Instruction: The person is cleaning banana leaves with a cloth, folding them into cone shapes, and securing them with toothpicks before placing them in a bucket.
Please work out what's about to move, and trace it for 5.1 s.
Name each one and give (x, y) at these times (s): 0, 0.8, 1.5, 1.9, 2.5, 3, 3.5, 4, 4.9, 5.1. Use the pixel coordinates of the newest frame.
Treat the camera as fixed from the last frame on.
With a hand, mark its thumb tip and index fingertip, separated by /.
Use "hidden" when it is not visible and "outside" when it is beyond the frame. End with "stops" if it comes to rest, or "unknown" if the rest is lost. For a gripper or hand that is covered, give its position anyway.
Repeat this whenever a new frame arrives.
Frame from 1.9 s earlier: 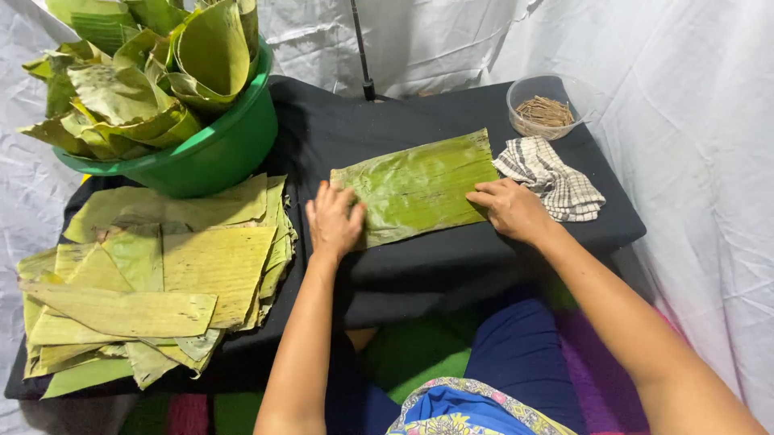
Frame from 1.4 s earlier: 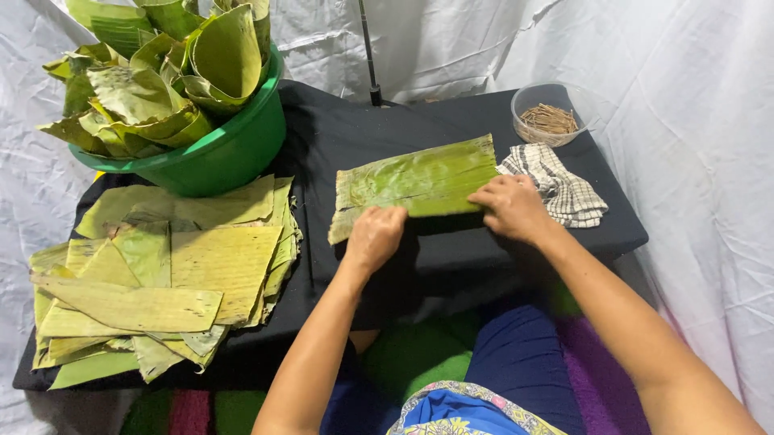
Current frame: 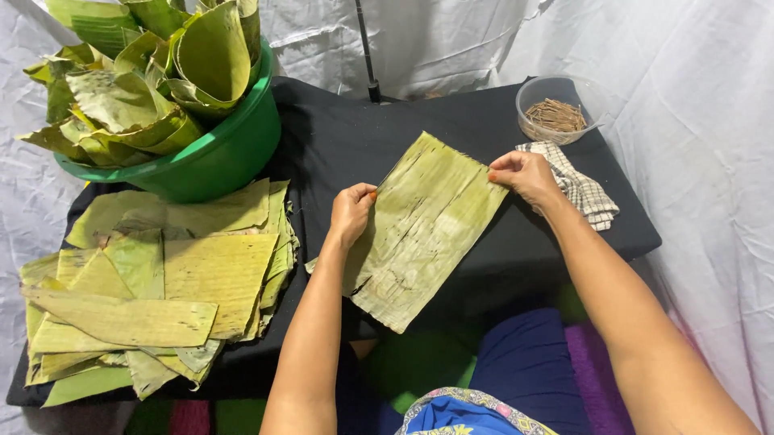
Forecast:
banana leaf piece: (415, 230) (404, 190) (428, 212) (432, 220) (443, 234) (432, 225) (428, 212) (423, 216) (431, 233) (425, 235)
left hand: (375, 198)/(381, 193) (395, 221)/(374, 215) (377, 270)/(383, 262) (412, 252)/(417, 244) (396, 216)/(398, 205) (372, 216)/(384, 204) (366, 210)/(376, 200) (363, 205)/(373, 197) (365, 199)/(376, 191) (364, 190)/(372, 185)
right hand: (486, 177)/(491, 165) (446, 210)/(442, 188) (488, 173)/(492, 148) (476, 168)/(483, 145) (492, 159)/(479, 153) (500, 163)/(497, 148) (494, 161)/(487, 176) (453, 217)/(450, 205) (456, 212)/(460, 181) (454, 208)/(462, 174)

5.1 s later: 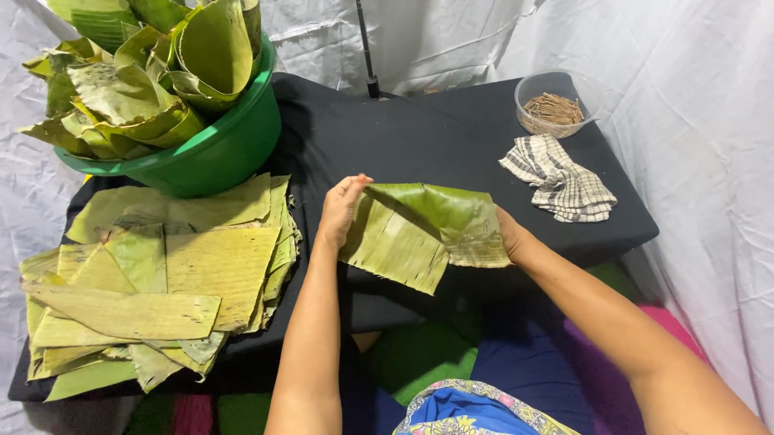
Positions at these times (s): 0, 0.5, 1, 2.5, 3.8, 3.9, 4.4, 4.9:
banana leaf piece: (423, 227) (427, 208) (433, 211) (436, 192) (433, 182) (438, 189) (454, 208) (441, 185)
left hand: (362, 182)/(370, 178) (358, 185)/(357, 178) (367, 194)/(366, 185) (370, 195)/(377, 178) (410, 237)/(413, 194) (414, 250)/(421, 205) (425, 285)/(420, 267) (429, 259)/(418, 239)
right hand: (452, 200)/(460, 166) (502, 161)/(487, 152) (460, 193)/(459, 189) (482, 175)/(473, 168) (452, 162)/(453, 120) (456, 158)/(454, 138) (456, 160)/(460, 137) (465, 158)/(465, 148)

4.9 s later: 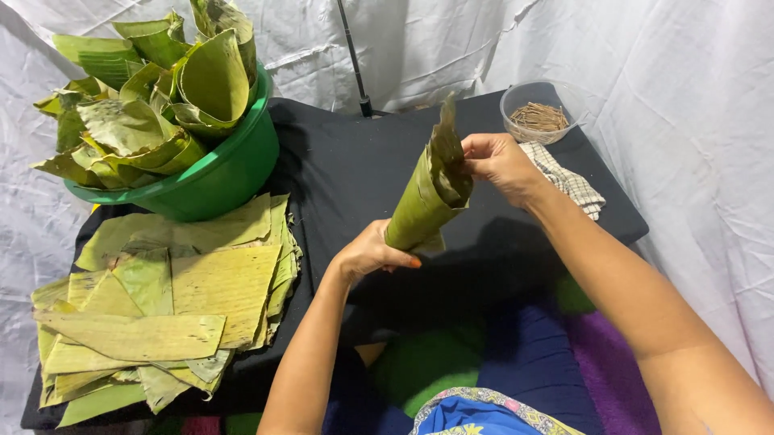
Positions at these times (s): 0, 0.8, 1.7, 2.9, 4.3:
banana leaf piece: (429, 193) (437, 161) (431, 196) (414, 164) (491, 121)
left hand: (422, 265)/(410, 246) (394, 217)/(395, 180) (440, 236)/(403, 162) (446, 179)/(387, 155) (493, 134)/(457, 108)
right hand: (450, 167)/(449, 157) (413, 177)/(439, 157) (434, 216)/(428, 200) (440, 209)/(436, 199) (497, 172)/(496, 158)

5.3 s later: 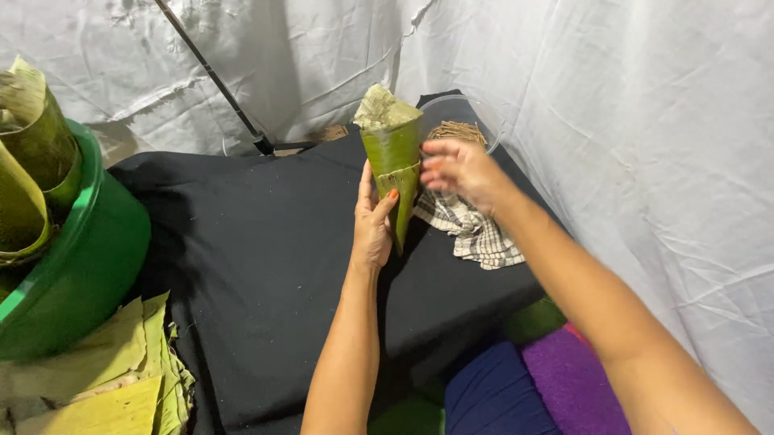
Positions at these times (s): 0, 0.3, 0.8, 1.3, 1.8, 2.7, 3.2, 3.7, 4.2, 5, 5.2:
banana leaf piece: (393, 157) (381, 162) (375, 161) (354, 146) (357, 139) (371, 140) (364, 145) (358, 141) (372, 133) (380, 135) (377, 140)
wooden toothpick: hidden hidden hidden (376, 181) (376, 183) (385, 184) (394, 180) (374, 184) (375, 182) (380, 177) (382, 186)
left hand: (395, 188)/(370, 160) (384, 191)/(359, 168) (375, 185)/(353, 168) (363, 181)/(330, 159) (366, 183)/(336, 159) (360, 177)/(345, 156) (355, 181)/(343, 162) (351, 183)/(341, 164) (364, 186)/(349, 159) (368, 185)/(360, 160) (360, 183)/(357, 162)
right hand: (437, 165)/(429, 141) (441, 143)/(438, 142) (451, 132)/(453, 136) (389, 186)/(382, 183) (384, 189)/(382, 186) (388, 187)/(386, 180) (397, 187)/(387, 168) (384, 186)/(379, 185) (383, 190)/(386, 189) (386, 186)/(390, 187) (389, 192)/(393, 190)

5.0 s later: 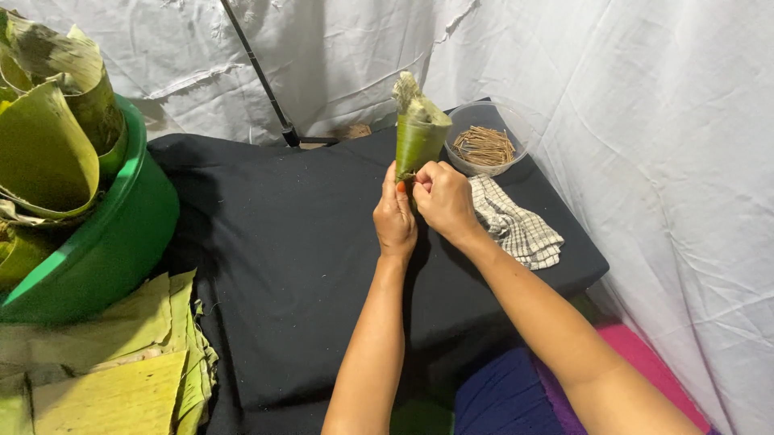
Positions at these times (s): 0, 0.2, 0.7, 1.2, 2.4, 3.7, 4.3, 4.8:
banana leaf piece: (418, 137) (414, 142) (399, 141) (405, 136) (417, 140) (468, 176) (454, 244) (397, 290)
left hand: (403, 184)/(397, 159) (394, 182)/(391, 161) (381, 179)/(383, 165) (392, 179)/(381, 156) (397, 179)/(399, 163) (426, 229)/(421, 201) (373, 221)/(388, 206) (311, 258)/(321, 240)
right hand: (417, 187)/(421, 188) (419, 193)/(423, 191) (418, 184)/(422, 156) (419, 191)/(417, 188) (414, 193)/(416, 187) (503, 159)/(492, 162) (475, 268)/(464, 242) (422, 303)/(401, 295)

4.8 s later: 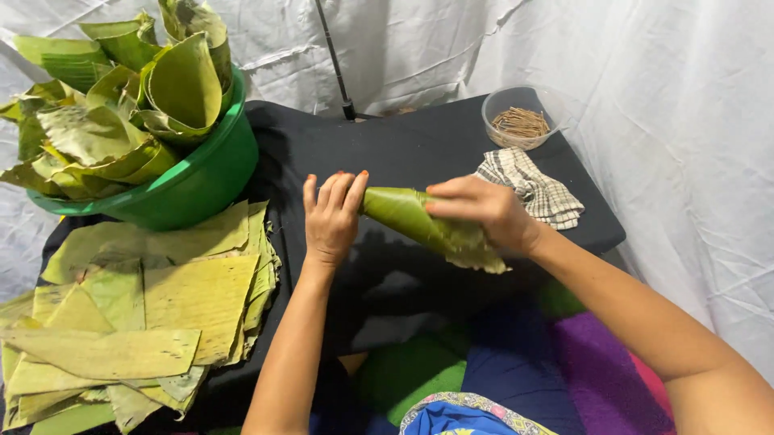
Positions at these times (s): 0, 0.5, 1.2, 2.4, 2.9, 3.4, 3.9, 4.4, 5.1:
banana leaf piece: (426, 221) (397, 186) (360, 190) (229, 72) (207, 87) (215, 90) stops
green plastic basin: (160, 167) (160, 167) (160, 167) (160, 167) (160, 167) (160, 167) (187, 181) (179, 153) (208, 187)
left hand: (359, 189)/(368, 172) (357, 239)/(372, 231) (259, 223)/(264, 228) (115, 67)/(178, 64) (128, 84)/(160, 90) (107, 157)/(84, 138) (125, 194)/(102, 207) (55, 173)/(51, 167) (70, 197)/(70, 198)
right hand: (445, 215)/(429, 208) (434, 160)/(434, 158) (408, 171)/(391, 178) (252, 72)/(238, 56) (211, 78)/(217, 75) (276, 38)/(266, 35) (273, 84)/(283, 87) (241, 148)/(241, 122) (219, 212)/(225, 192)

